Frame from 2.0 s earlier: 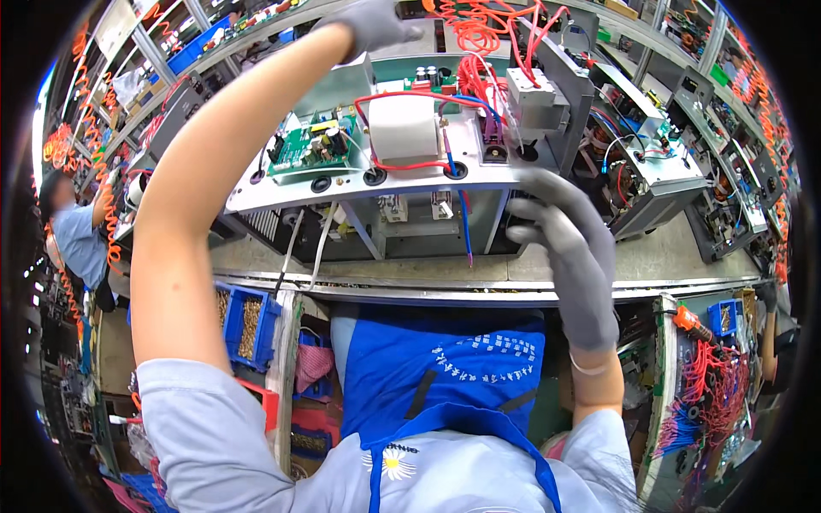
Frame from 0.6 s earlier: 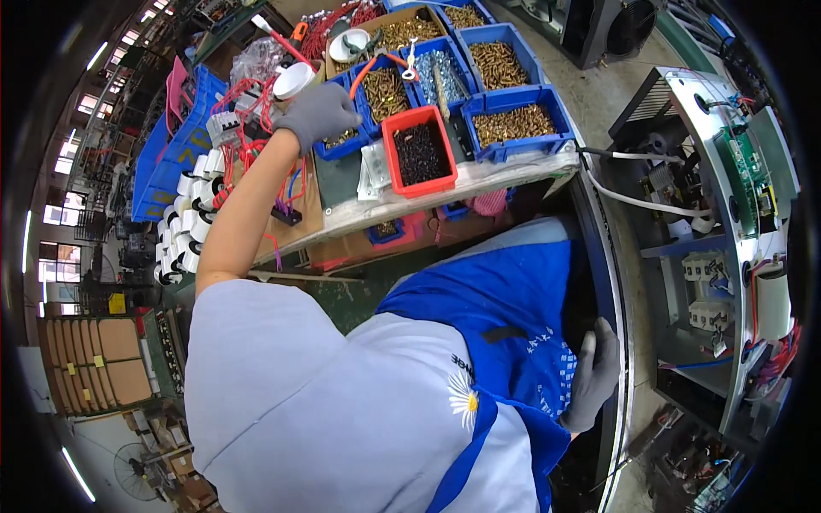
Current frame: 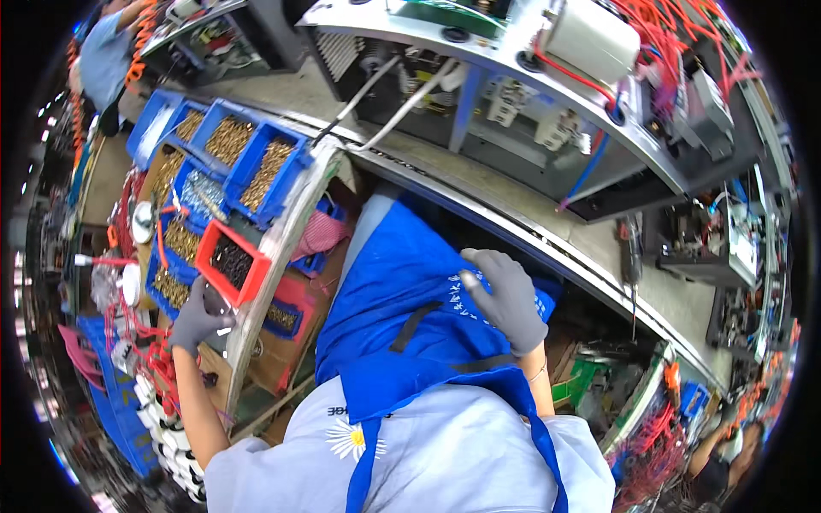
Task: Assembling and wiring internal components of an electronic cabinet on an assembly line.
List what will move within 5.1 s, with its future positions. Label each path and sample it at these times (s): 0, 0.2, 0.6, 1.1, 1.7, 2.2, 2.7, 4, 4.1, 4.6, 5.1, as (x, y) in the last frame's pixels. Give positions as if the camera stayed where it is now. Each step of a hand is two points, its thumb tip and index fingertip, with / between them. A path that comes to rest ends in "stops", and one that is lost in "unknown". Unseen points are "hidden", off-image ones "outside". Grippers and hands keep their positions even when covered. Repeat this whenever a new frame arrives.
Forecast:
long white sleeved cable with ring terminal: (408, 106) (408, 106) (408, 106) (457, 154) (459, 171) (493, 164) (459, 171) (473, 143) (488, 145) (467, 145) (431, 158)
left hand: (232, 324)/(208, 273) (230, 325)/(207, 270) (218, 299)/(200, 257) (451, 154)/(450, 150) (484, 113)/(433, 78) (470, 106)/(431, 77) (480, 103)/(416, 68) (469, 80)/(449, 48) (465, 81)/(460, 48) (472, 80)/(462, 51) (449, 78)/(434, 58)
right hand: (467, 277)/(470, 255) (476, 286)/(480, 266) (500, 258)/(505, 238) (474, 263)/(495, 224) (449, 200)/(433, 180) (497, 194)/(463, 185) (452, 190)/(426, 186) (473, 128)/(440, 155) (490, 129)/(456, 156) (470, 144)/(443, 170) (444, 123)/(423, 137)

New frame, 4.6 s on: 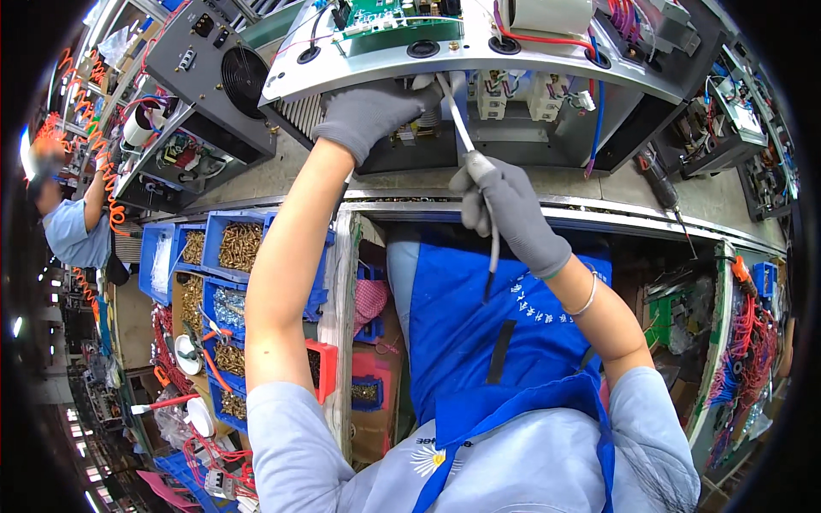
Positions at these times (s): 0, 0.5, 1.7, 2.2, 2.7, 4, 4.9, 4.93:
long white sleeved cable with ring terminal: (472, 154) (441, 181) (449, 180) (433, 267) (459, 184) (446, 147) stops
white sleeved cable with black end: (349, 162) (349, 162) (415, 141) (444, 88) (443, 149) (422, 161) (423, 137) (427, 135)
left hand: (443, 90)/(416, 67) (419, 98)/(393, 87) (399, 94)/(410, 102) (452, 142)/(447, 141) (433, 154)/(456, 183) (477, 196)/(487, 196) (440, 138)/(435, 133) (438, 140)/(430, 135)
right hand: (477, 152)/(463, 189) (435, 144)/(423, 166) (435, 154)/(431, 177) (426, 167)/(415, 156) (486, 202)/(469, 220) (559, 207)/(542, 225) (501, 127)/(495, 129) (506, 127)/(501, 128)

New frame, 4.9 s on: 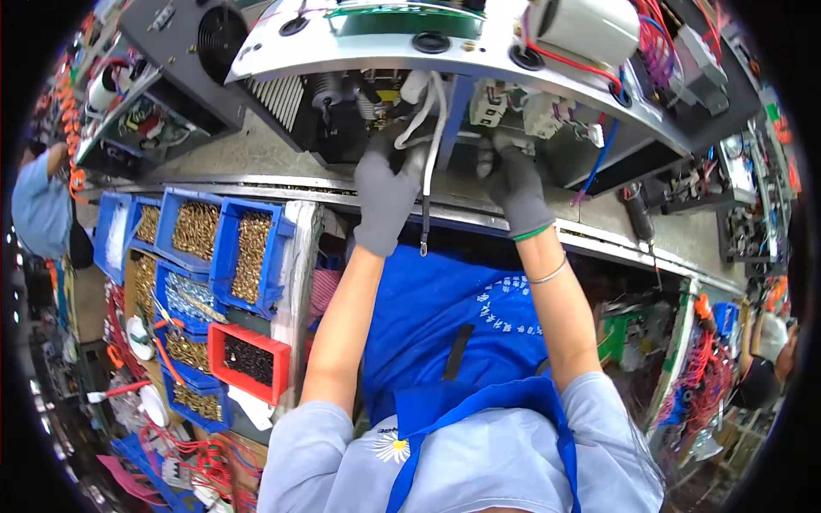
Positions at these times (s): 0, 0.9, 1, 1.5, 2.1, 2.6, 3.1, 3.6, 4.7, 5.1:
long white sleeved cable with ring terminal: (436, 144) (436, 144) (436, 144) (442, 166) (439, 165) (441, 162) stops
white sleeved cable with black end: (410, 131) (472, 155) (472, 153) (486, 159) stops
twisted red wire with black ring sensor: hidden hidden hidden hidden hidden hidden hidden hidden (737, 384) (738, 355)
left hand: (423, 139)/(414, 130) (405, 129)/(410, 116) (403, 132)/(410, 117) (440, 173)/(450, 179) (446, 181)/(453, 188) (375, 150)/(362, 128) (408, 186)/(394, 186) (439, 202)/(428, 202) (404, 191)/(409, 189) (577, 238)/(579, 220)
right hand: (496, 133)/(490, 132) (517, 174)/(518, 167) (513, 164)/(517, 157) (541, 212)/(563, 189) (458, 247)/(452, 247) (433, 204)/(430, 197) (649, 309)/(658, 297) (679, 419)/(679, 423) (764, 379)/(761, 381) (761, 352)/(760, 337)

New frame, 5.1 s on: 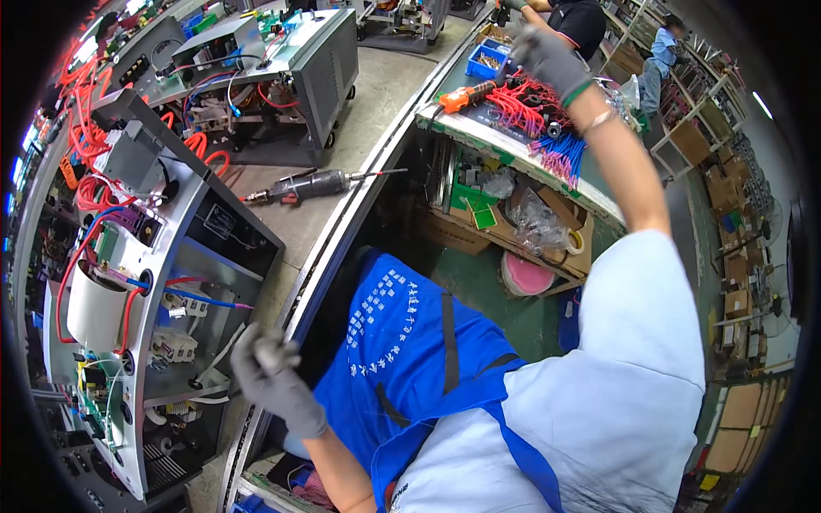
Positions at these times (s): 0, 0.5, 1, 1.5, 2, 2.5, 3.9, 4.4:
long white sleeved cable with ring terminal: (205, 400) (205, 400) (205, 400) (205, 400) (205, 400) (208, 412) (219, 389) (221, 382)
twisted red wire with black ring sensor: (511, 67) (376, 224) (249, 305) (246, 459) (253, 448) (232, 475) outside (247, 465)
left hand: (263, 340)/(254, 326) (404, 282)/(391, 254) (364, 365)/(361, 354) (247, 404)/(252, 386) (254, 400)/(273, 394) (214, 441)/(216, 429) unknown
right hand: (515, 28)/(498, 29) (411, 168)/(384, 188) (255, 401)/(260, 413) (280, 399)/(247, 386) (270, 367)/(263, 364) (261, 394)/(249, 388) (205, 338)/(215, 358) (204, 346)/(215, 361)

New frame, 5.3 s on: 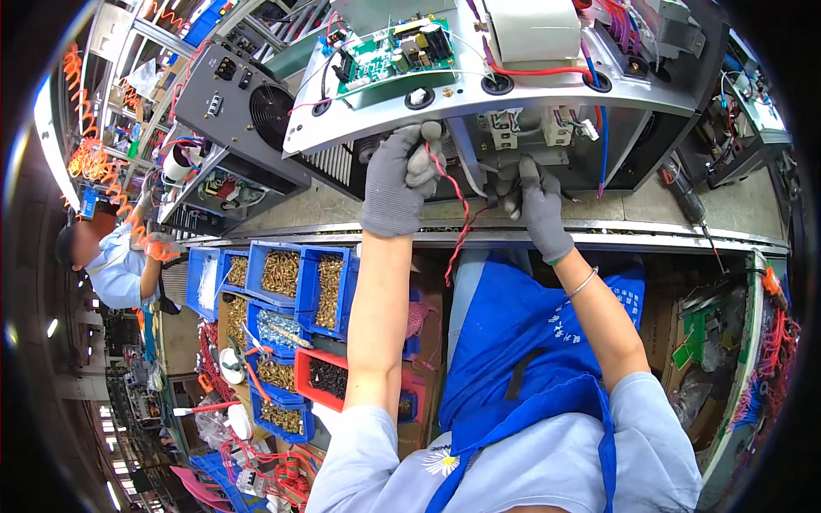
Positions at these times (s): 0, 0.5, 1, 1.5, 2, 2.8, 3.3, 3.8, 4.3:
long white sleeved cable with ring terminal: (500, 192) (511, 195) (510, 192) (501, 197) (482, 205) (442, 154) (456, 155) (438, 163) (448, 153)
twisted red wire with black ring sensor: (462, 231) (509, 217) (453, 195) (327, 87) (403, 92) stops
left hand: (416, 122)/(435, 128) (387, 86)/(439, 98) (398, 100)/(410, 116) (122, 86)/(154, 66) (493, 199)/(502, 227) (436, 175)/(437, 181) (467, 184)/(466, 190) (434, 176)/(438, 169) (463, 162)/(468, 166)
right hand: (524, 159)/(504, 175) (529, 159)/(508, 173) (532, 167)/(506, 180) (534, 168)/(505, 179) (523, 218)/(512, 207) (511, 216)/(510, 201) (501, 200)/(499, 187) (503, 194)/(499, 187) (484, 160)/(480, 157)

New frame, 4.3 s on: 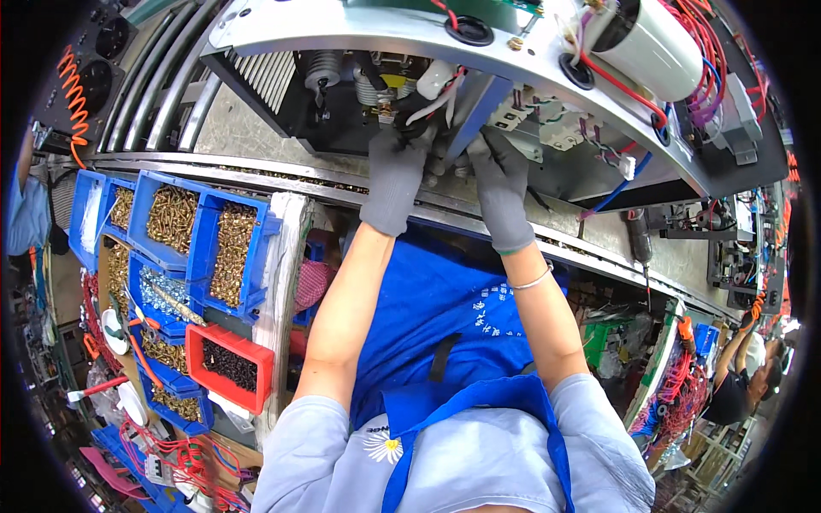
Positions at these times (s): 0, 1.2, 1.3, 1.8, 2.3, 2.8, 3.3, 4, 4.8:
long white sleeved cable with ring terminal: (426, 112) (450, 138) (447, 140) hidden hidden hidden hidden hidden hidden
left hand: (435, 126)/(437, 132) (425, 129)/(420, 124) (422, 129)/(422, 123) (400, 139)/(396, 101) (443, 231)/(445, 206) (355, 297)/(348, 266) outside unknown
right hand: (468, 134)/(459, 127) (478, 142)/(472, 132) (465, 146)/(465, 134) (446, 144)/(451, 132) (505, 295)/(504, 273) (493, 299)/(484, 276) (656, 309)/(665, 290) (763, 129)/(764, 128) (765, 135)/(762, 129)

